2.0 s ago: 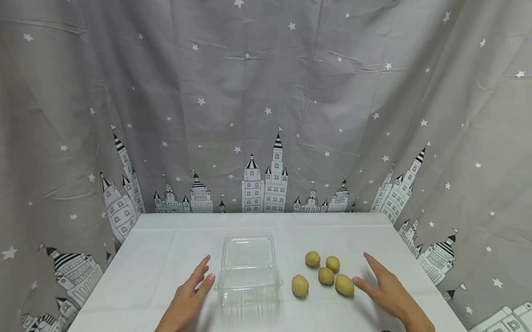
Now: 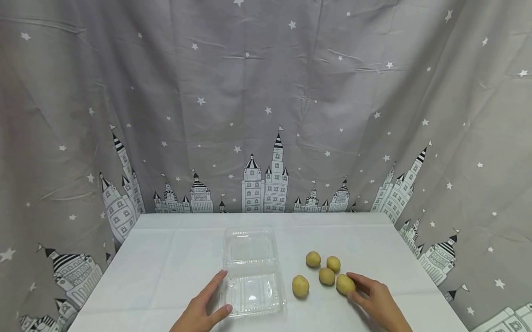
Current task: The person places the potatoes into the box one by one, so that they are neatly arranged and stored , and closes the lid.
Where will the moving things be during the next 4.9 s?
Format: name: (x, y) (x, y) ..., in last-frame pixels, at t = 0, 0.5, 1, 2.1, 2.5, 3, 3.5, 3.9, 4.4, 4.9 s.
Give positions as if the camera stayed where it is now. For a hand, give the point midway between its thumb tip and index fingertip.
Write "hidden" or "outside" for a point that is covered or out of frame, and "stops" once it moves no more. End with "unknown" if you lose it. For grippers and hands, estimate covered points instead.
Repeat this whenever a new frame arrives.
oval yellow potato: (346, 285) (349, 284) (350, 278) (316, 267) (299, 267) (279, 271) (259, 282) (246, 294) (238, 302) (237, 302)
right hand: (336, 284) (340, 281) (340, 275) (307, 264) (290, 266) (270, 270) (250, 280) (238, 291) (229, 298) (227, 300)

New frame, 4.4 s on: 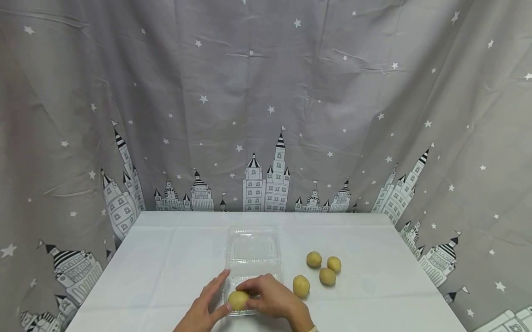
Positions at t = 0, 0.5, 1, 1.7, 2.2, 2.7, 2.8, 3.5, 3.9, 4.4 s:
right hand: (229, 297) (228, 299) (226, 299) (228, 299) (229, 298) (231, 296) (232, 295) (244, 287) (253, 282) (269, 278)

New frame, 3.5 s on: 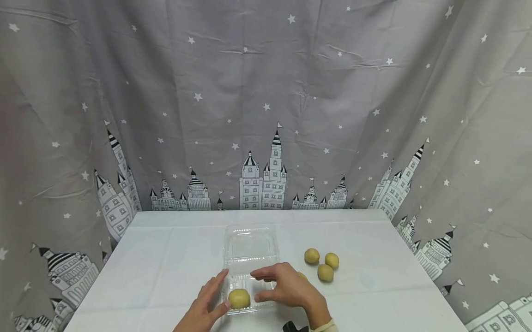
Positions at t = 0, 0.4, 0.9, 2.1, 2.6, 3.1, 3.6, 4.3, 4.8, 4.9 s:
right hand: (243, 286) (251, 281) (267, 276) (305, 281) (307, 281) (304, 279) (311, 276) (295, 278) (289, 281) (289, 281)

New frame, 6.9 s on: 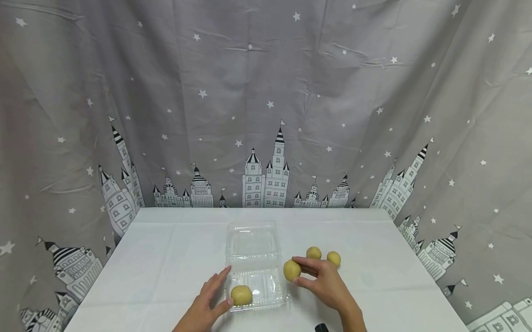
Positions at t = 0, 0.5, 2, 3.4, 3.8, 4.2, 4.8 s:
plump yellow potato: (292, 270) (285, 267) (260, 266) (242, 273) (239, 275) stops
right hand: (282, 269) (276, 265) (249, 265) (231, 272) (228, 273) stops

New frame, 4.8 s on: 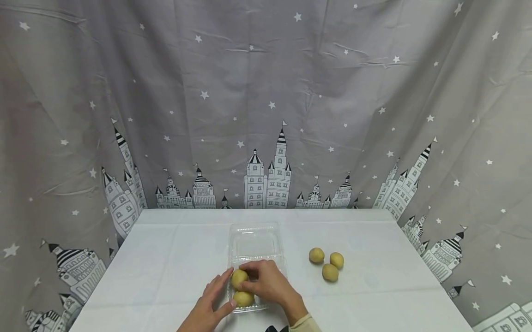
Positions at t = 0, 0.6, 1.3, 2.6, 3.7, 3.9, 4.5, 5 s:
right hand: (228, 277) (230, 277) (234, 277) (243, 277) (278, 281) (287, 282) (309, 285) (325, 284)

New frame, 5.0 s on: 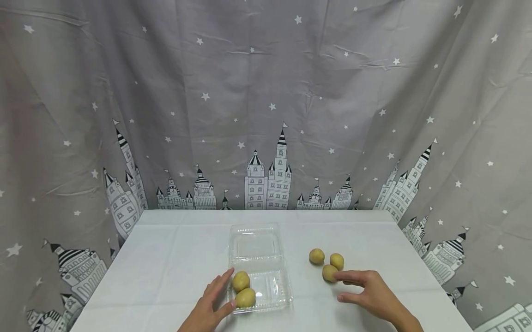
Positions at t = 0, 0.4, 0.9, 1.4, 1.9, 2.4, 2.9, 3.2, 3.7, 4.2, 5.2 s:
right hand: (325, 285) (334, 285) (334, 282) (330, 280) (328, 278) (328, 280) (327, 278) (326, 276) (321, 273) stops

